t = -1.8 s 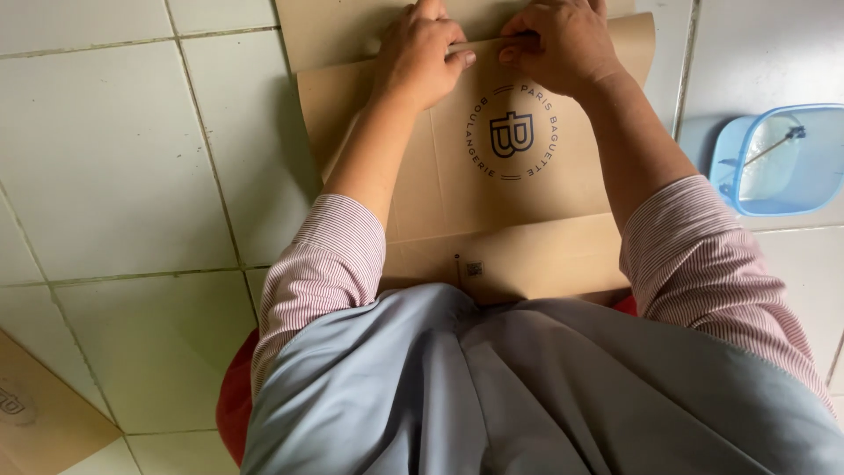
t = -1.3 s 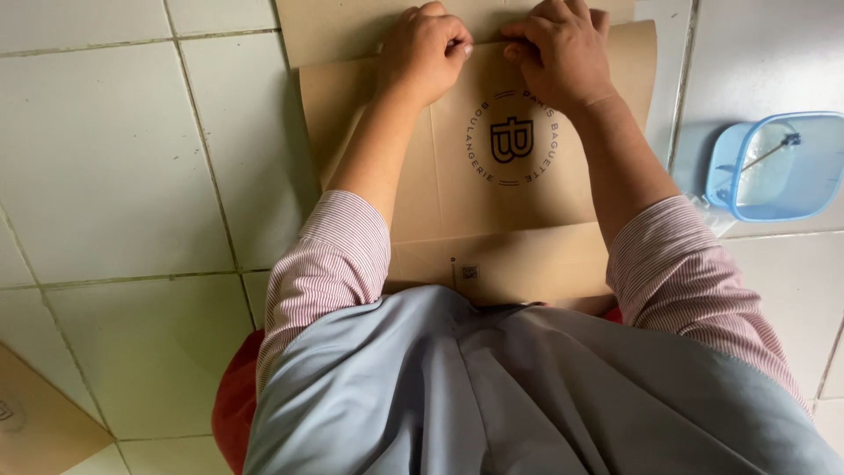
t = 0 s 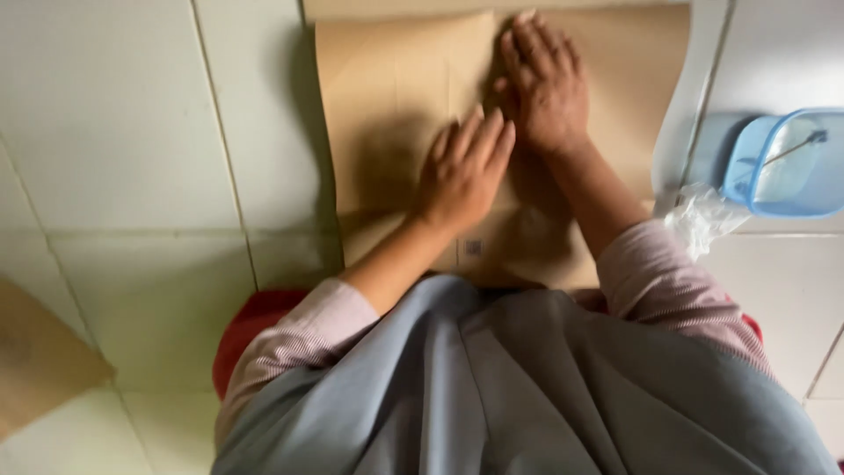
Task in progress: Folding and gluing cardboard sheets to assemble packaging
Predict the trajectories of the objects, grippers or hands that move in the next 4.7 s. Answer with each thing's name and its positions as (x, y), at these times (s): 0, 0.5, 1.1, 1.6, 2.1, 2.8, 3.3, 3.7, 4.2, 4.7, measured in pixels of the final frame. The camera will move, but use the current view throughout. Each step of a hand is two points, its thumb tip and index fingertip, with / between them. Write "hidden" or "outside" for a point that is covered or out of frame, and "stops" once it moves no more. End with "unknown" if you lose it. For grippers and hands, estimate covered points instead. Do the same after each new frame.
brown Paris Baguette paper bag: (494, 145) (511, 169) (503, 144) (501, 111) (499, 108) (495, 119) (496, 116) (494, 118) (500, 113) (500, 115)
left hand: (497, 158)/(513, 126) (473, 248)/(488, 217) (474, 242)/(482, 203) (473, 244)/(482, 207) (461, 131)/(457, 90) (457, 47)/outside (460, 45)/outside (458, 46)/outside (466, 38)/outside (452, 36)/outside
right hand: (500, 81)/(503, 35) (508, 168)/(531, 160) (483, 210)/(486, 163) (471, 86)/(487, 31) (470, 56)/outside (479, 44)/outside (482, 9)/outside unknown

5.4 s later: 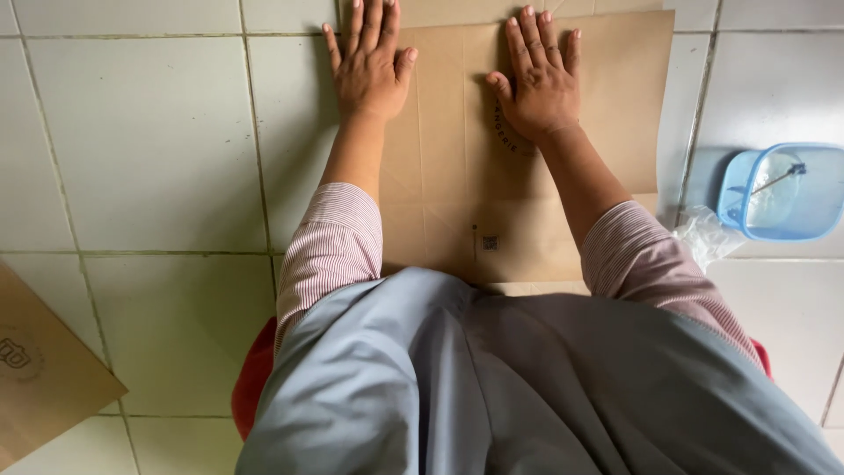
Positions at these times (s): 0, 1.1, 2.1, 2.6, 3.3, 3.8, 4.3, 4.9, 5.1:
left hand: (414, 49)/(393, 1) (414, 54)/(415, 12) (404, 60)/(373, 13) (386, 41)/(317, 24) (419, 185)/(391, 152) (449, 262)/(448, 177) (430, 225)/(389, 167) (372, 221)/(357, 206) (367, 217)/(350, 200)
right hand: (489, 72)/(512, 19) (616, 42)/(637, 1) (615, 41)/outside (636, 31)/(679, 10) (566, 179)/(590, 139) (557, 238)/(568, 169) (587, 214)/(619, 162) (614, 214)/(664, 176) (620, 216)/(639, 228)

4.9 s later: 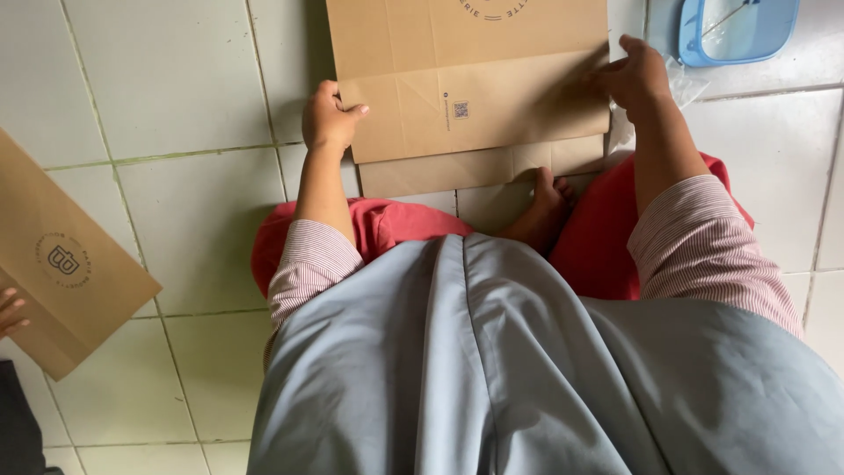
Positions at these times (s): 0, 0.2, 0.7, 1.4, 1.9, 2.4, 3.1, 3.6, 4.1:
brown Paris Baguette paper bag: (471, 29) (472, 32) (471, 33) (481, 35) (485, 38) (481, 37) (484, 56) (485, 65) (484, 69)
left hand: (363, 109)/(348, 96) (358, 106)/(342, 92) (351, 106)/(342, 104) (364, 109)/(355, 101) (367, 108)/(358, 101) (422, 127)/(415, 67) (433, 126)/(443, 97) (441, 133)/(444, 105) (434, 131)/(444, 109)
right hand: (585, 78)/(629, 35) (588, 73)/(606, 79) (599, 73)/(599, 72) (600, 78)/(611, 67) (518, 105)/(527, 27) (483, 88)/(471, 47) (492, 115)/(474, 91) (491, 122)/(475, 100) (487, 127)/(470, 107)

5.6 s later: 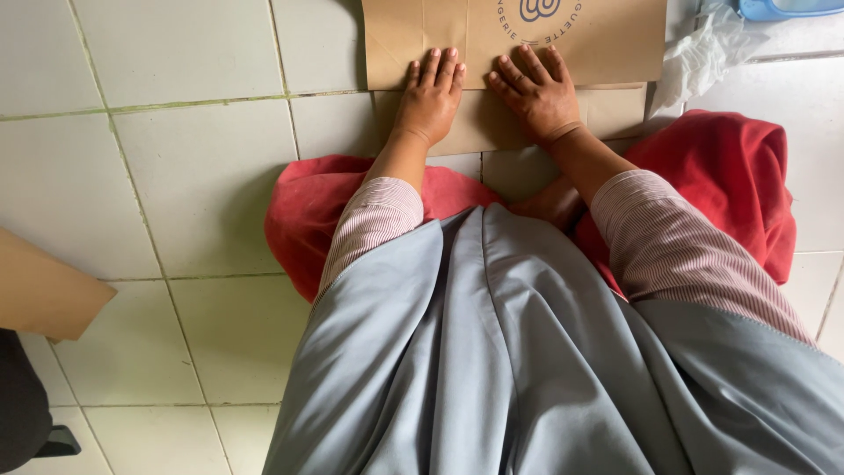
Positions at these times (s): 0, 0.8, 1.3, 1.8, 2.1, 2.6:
left hand: (456, 92)/(463, 67) (469, 91)/(484, 59) (494, 76)/(484, 58) (509, 82)/(520, 40) stops
right hand: (505, 87)/(487, 74) (579, 87)/(560, 68) (577, 92)/(559, 64) (564, 109)/(557, 64) (497, 78)/(521, 37) (549, 75)/(574, 36)

